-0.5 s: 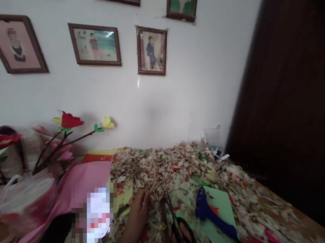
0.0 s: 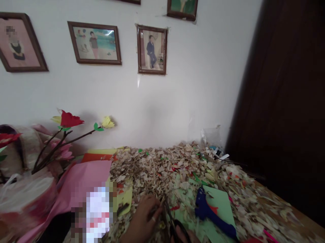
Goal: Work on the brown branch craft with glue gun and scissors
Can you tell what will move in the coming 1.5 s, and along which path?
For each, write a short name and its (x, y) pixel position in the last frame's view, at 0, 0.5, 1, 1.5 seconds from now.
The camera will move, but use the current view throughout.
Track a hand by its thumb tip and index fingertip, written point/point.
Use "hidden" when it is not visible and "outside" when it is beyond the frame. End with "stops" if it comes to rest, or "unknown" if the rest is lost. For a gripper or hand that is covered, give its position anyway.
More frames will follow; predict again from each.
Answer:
black-handled scissors: hidden hidden (180, 217) (190, 213)
small brown twig piece: (160, 206) (161, 202) (161, 204) (148, 186)
left hand: (161, 207)/(161, 211) (162, 207)/(159, 212) (163, 209)/(162, 213) (150, 192)/(149, 193)

